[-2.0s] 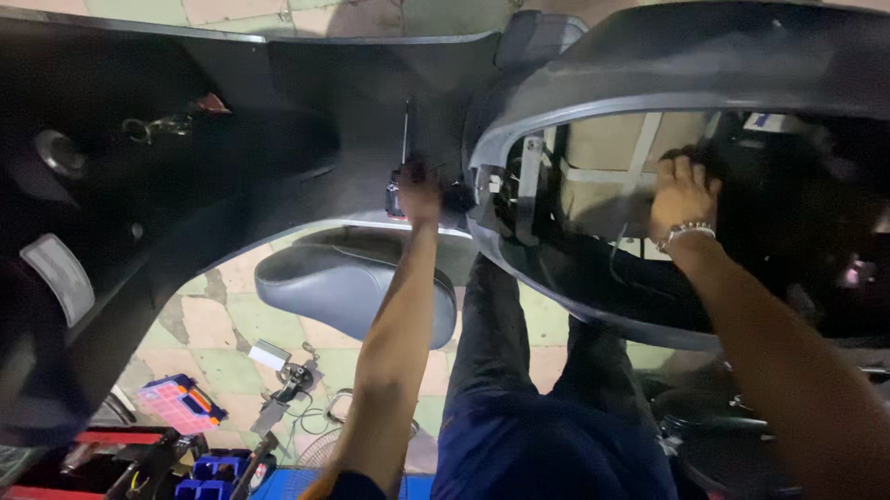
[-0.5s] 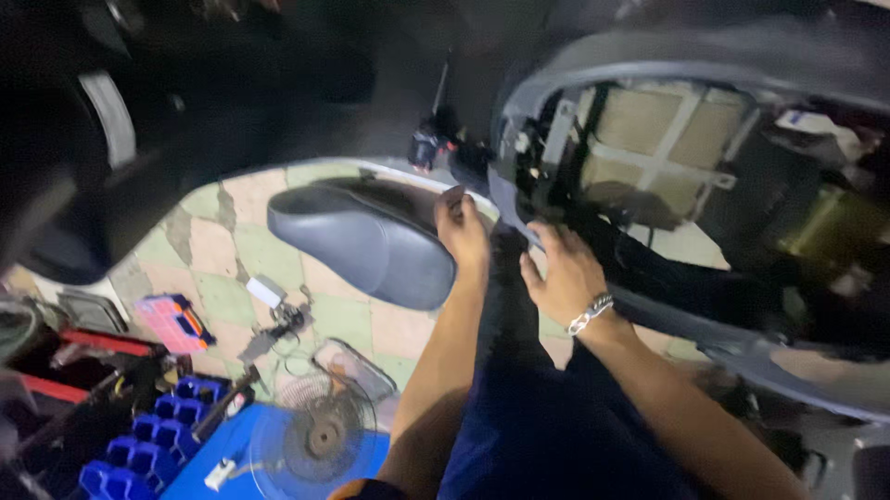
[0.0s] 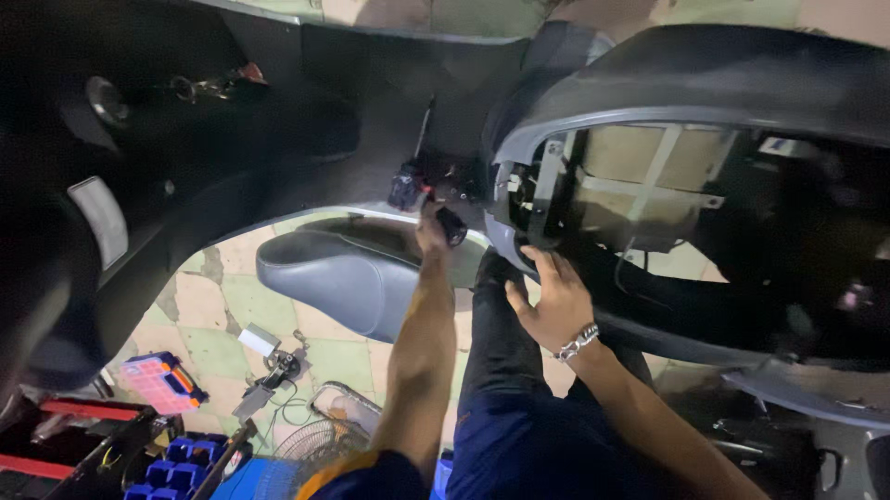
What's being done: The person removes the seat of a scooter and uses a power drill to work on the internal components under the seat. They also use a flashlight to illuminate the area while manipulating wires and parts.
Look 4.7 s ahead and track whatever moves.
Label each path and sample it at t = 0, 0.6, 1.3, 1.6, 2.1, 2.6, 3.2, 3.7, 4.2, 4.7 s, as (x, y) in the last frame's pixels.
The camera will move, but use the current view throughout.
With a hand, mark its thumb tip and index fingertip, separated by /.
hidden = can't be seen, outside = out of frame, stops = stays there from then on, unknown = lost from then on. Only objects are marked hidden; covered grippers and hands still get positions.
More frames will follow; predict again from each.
black and red cordless drill: (413, 189) (652, 261) (643, 121) (642, 121) (635, 113) (603, 99) (611, 87) (627, 90) (602, 97) (607, 92)
left hand: (440, 198)/(439, 205) (593, 295)/(580, 277) (596, 242)/(587, 241) (597, 240)/(587, 237) (593, 241)/(582, 239) (594, 241)/(584, 240) (597, 240)/(583, 230) (604, 236)/(594, 231) (607, 236)/(594, 233) (608, 242)/(592, 233)
right hand: (512, 281)/(526, 247) (641, 294)/(653, 253) (621, 161)/(628, 143) (620, 158)/(623, 147) (617, 149)/(621, 140) (620, 109)/(624, 69) (633, 115)/(652, 61) (612, 125)/(644, 98) (606, 127)/(635, 94) (619, 118)/(642, 90)

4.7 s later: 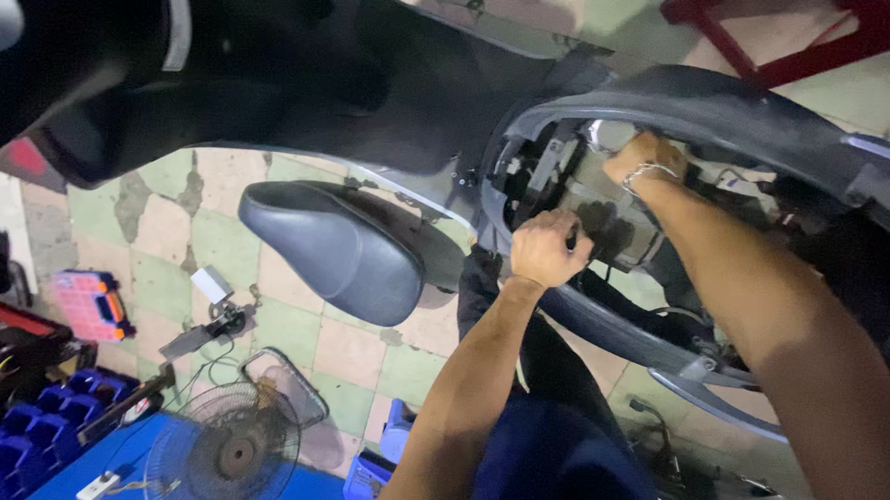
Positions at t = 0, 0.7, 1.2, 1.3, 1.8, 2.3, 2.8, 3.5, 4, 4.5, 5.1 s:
black and red cordless drill: (613, 136) (621, 138) (626, 137) (628, 139) (631, 141) (632, 141) (647, 146) (631, 152) (650, 134) (637, 138) (641, 145)
left hand: (584, 235)/(574, 225) (586, 234)/(576, 228) (587, 240)/(577, 231) (589, 240)/(579, 234) (595, 244)/(584, 235) (594, 245)/(582, 237) (597, 248)/(581, 234) (601, 237)/(583, 237) (691, 129)/(631, 123) (677, 131)/(615, 132) (682, 138)/(608, 138)
right hand: (616, 160)/(638, 147) (616, 166)/(637, 158) (619, 165)/(638, 150) (622, 169)/(640, 154) (626, 168)/(648, 156) (630, 169)/(655, 154) (635, 181)/(659, 159) (637, 171)/(665, 135) (650, 151)/(658, 128) (641, 155)/(646, 142) (639, 148)/(651, 126)

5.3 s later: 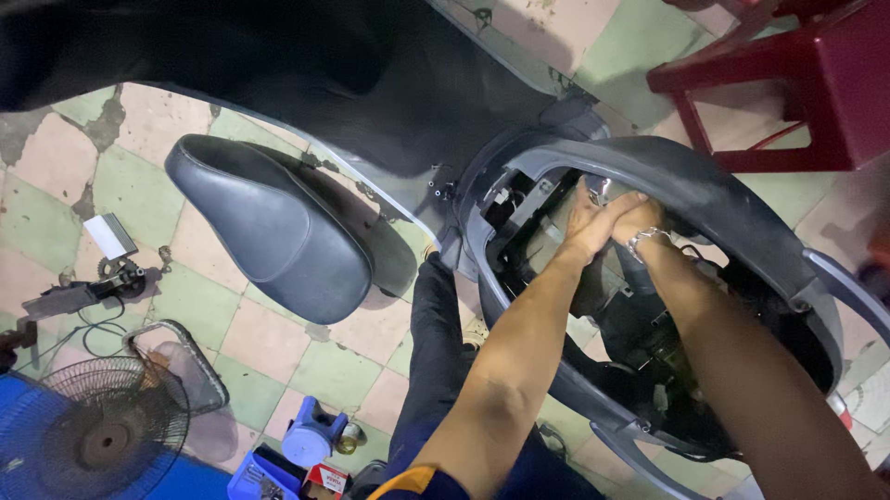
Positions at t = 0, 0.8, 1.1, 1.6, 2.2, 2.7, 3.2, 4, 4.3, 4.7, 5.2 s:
black and red cordless drill: (602, 190) (603, 207) (553, 279) (518, 278) (513, 274) (515, 276) (513, 276) (502, 274) (502, 274) (526, 248) (520, 275)
left hand: (641, 200)/(585, 175) (607, 247)/(588, 237) (573, 323)/(536, 270) (548, 330)/(516, 284) (548, 330)/(518, 289) (549, 329)/(520, 288) (549, 329)/(520, 288) (547, 325)/(517, 286) (547, 322)/(516, 285) (547, 331)/(532, 302) (557, 381)/(560, 355)
right hand: (596, 199)/(607, 183) (593, 237)/(600, 221) (566, 295)/(561, 256) (524, 287)/(525, 258) (516, 283)/(519, 252) (514, 281)/(521, 259) (513, 281)/(520, 255) (516, 283)/(513, 257) (516, 282)/(512, 255) (520, 271)/(527, 256) (537, 290)/(526, 249)

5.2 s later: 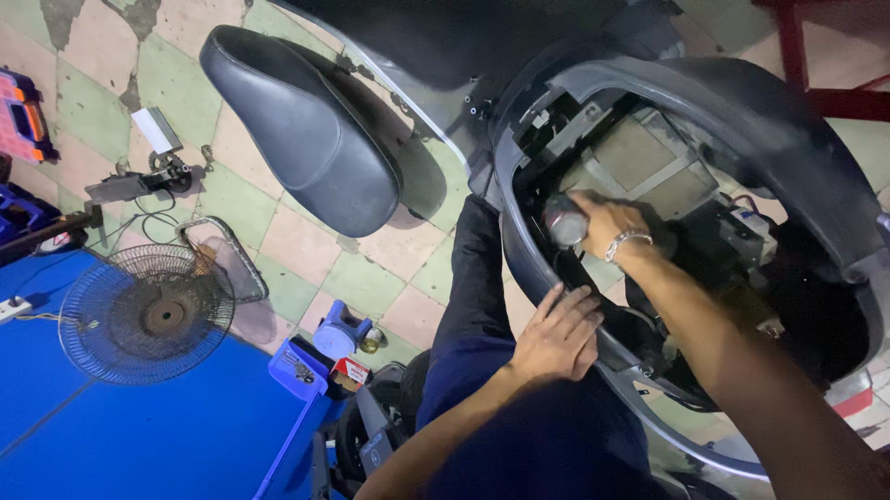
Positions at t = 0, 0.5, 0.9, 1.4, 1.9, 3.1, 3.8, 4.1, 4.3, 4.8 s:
black and red cordless drill: (563, 221) (556, 226) (552, 228) (538, 222) (530, 233) (586, 270) (463, 47) (477, 92) (475, 97) (483, 85)
left hand: (591, 339)/(599, 313) (518, 93)/(515, 85) (526, 101)/(525, 100) (527, 106)/(526, 106) (524, 115)/(525, 114) (522, 223)/(528, 209) (471, 41)/(451, 14) (477, 73)/(465, 56) (477, 83)/(468, 67) (576, 192)/(586, 183)
right hand: (580, 239)/(573, 193) (573, 245)/(565, 200) (572, 247)/(564, 201) (559, 226)/(547, 203) (554, 240)/(548, 216) (584, 297)/(619, 233) (445, 168)/(490, 129) (438, 160)/(490, 118) (439, 163)/(479, 122) (680, 359)/(709, 378)

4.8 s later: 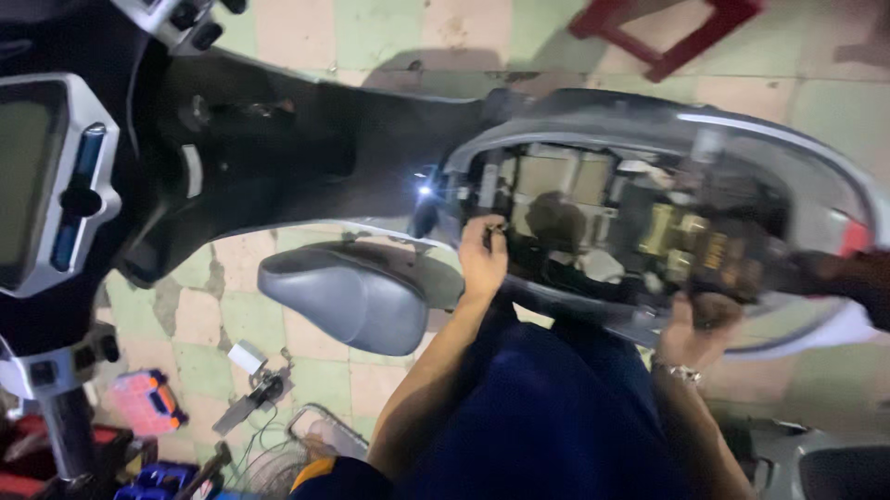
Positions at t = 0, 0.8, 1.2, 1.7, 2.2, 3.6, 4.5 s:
black and orange impact wrench: (751, 264) (747, 243) (561, 225) (573, 228) (561, 219) stops
left hand: (495, 230)/(497, 221) (568, 298)/(568, 289) (539, 284)/(526, 264) (532, 284)/(497, 250) (535, 276)/(480, 246) (569, 288)/(508, 250) (565, 292)/(503, 247)
right hand: (673, 295)/(706, 295) (703, 279)/(708, 248) (526, 247)/(532, 232) (548, 247)/(544, 227) (536, 235)/(529, 219) (537, 233)/(534, 226) (540, 236)/(533, 227)

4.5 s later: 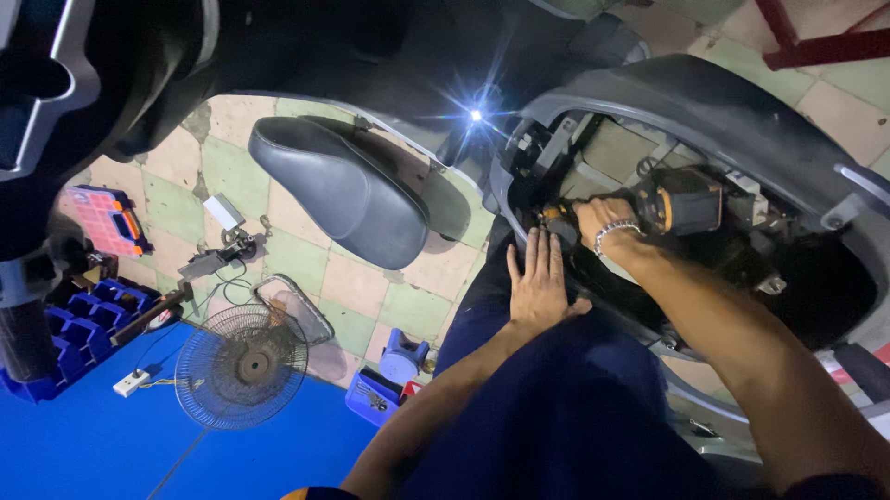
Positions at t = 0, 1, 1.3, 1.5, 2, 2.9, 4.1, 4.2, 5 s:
black and orange impact wrench: (619, 211) (617, 213) (617, 219) (619, 225) (615, 223) (612, 223) (607, 227) (605, 229) (607, 242)
left hand: (593, 306)/(549, 233) (581, 308)/(546, 236) (573, 301)/(543, 245) (571, 296)/(548, 246) (562, 295)/(545, 247) (562, 294)/(542, 244) (552, 254)/(524, 224) stops
right hand: (587, 227)/(583, 213) (583, 226)/(581, 215) (578, 219)/(581, 221) (579, 225)/(580, 224) (577, 227)/(579, 228) (575, 228)/(575, 227) (567, 241)/(568, 236) (565, 235)/(565, 235) (565, 245)/(566, 237)

